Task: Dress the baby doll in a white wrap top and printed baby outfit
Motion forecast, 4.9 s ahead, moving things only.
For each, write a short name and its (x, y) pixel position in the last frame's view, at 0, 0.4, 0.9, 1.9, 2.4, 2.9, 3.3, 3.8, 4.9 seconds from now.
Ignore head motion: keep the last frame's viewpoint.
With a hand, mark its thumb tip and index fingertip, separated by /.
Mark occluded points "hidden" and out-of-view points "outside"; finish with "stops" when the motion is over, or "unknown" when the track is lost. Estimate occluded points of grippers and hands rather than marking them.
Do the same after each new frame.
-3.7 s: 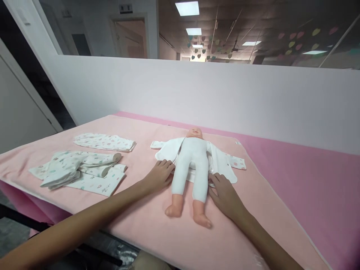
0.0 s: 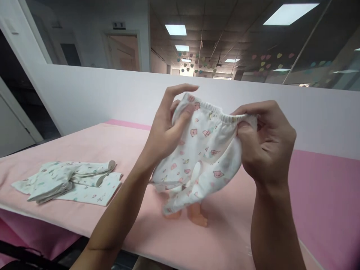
white baby pants with pink print: (201, 150) (200, 165) (195, 190) (190, 185) (196, 179) (199, 161) (204, 157) (207, 172) (213, 203)
left hand: (196, 102)/(197, 94) (203, 123)/(198, 118) (205, 131)/(194, 129) (200, 136)/(193, 135) (199, 142)/(197, 139) (199, 133)/(194, 134) (199, 145)/(197, 144) unknown
right hand: (243, 122)/(235, 117) (228, 129)/(230, 133) (209, 164)/(212, 160) (197, 157)/(189, 151) (200, 154)/(194, 150) (202, 158)/(195, 151) (214, 145)/(200, 139) (211, 166)/(196, 153) (208, 188)/(196, 169)

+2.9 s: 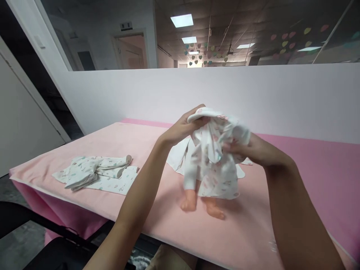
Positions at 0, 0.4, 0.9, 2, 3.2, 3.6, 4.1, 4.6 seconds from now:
white baby pants with pink print: (218, 150) (223, 146) (226, 162) (231, 187) (203, 224) (202, 209) (204, 216) (207, 210)
left hand: (215, 122)/(209, 125) (216, 135)/(213, 135) unknown
right hand: (220, 148)/(211, 142) (233, 134)/(216, 130) (231, 156)/(212, 144) (230, 178)/(214, 160) (195, 203)/(192, 188) (196, 189)/(198, 185) (187, 205)/(192, 196) (200, 197)/(203, 186)

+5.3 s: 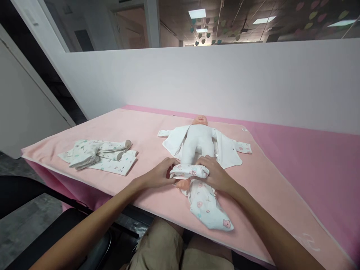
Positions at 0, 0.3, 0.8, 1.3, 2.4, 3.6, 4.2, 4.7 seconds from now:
white baby pants with pink print: (202, 194) (202, 193) (201, 188) (196, 185) (202, 187) (206, 180) (205, 180) (204, 178)
left hand: (179, 180)/(182, 167) (191, 168)/(189, 168) (198, 165)/(199, 167) (197, 158)/(197, 163) (194, 172)/(200, 169) (205, 166)/(205, 164) (202, 175)/(206, 173) (199, 179)/(205, 174)
right hand: (192, 174)/(197, 171) (205, 162)/(204, 169) (205, 157)/(205, 160) (204, 161)/(199, 162) (207, 159)/(201, 165) unknown

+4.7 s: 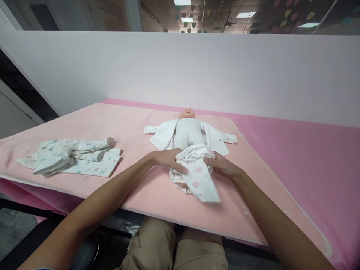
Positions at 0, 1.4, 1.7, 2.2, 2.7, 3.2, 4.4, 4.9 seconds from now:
white baby pants with pink print: (194, 171) (192, 168) (197, 178) (206, 187) (201, 187) (201, 186) (195, 173) (192, 171)
left hand: (189, 173)/(195, 167) (187, 172)/(193, 169) (194, 173)/(196, 171) (204, 183)/(200, 174) (202, 183)/(198, 167) (199, 183)/(198, 167) (201, 173)/(192, 164) (176, 151)/(174, 157)
right hand: (200, 162)/(197, 167) (200, 173)/(189, 163) (200, 179)/(200, 169) (217, 188)/(219, 186) (209, 184)/(208, 182) (205, 183)/(204, 178) (201, 150)/(203, 164) (200, 152)/(209, 158)

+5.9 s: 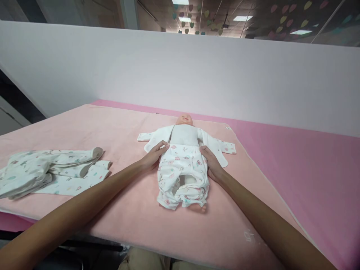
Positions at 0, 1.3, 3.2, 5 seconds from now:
white baby pants with pink print: (183, 173) (183, 162) stops
left hand: (170, 144)/(166, 148) (179, 130)/(175, 134) (176, 126)/(174, 132) (179, 124)/(174, 131)
right hand: (200, 147)/(202, 153) (191, 132)/(194, 137) (195, 125)/(197, 133) (192, 125)/(196, 132)

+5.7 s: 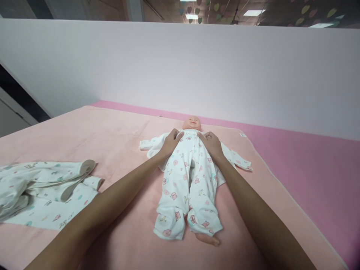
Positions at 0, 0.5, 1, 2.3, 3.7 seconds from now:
white baby pants with pink print: (190, 180) (189, 180) (189, 178) (185, 191) (189, 201)
baby doll: (191, 149) (191, 148) (190, 147) (190, 161) (190, 161)
right hand: (198, 132)/(203, 139) (203, 136)/(202, 143) (203, 132)/(203, 141) (183, 235)/(183, 240) (233, 267)/(233, 265)

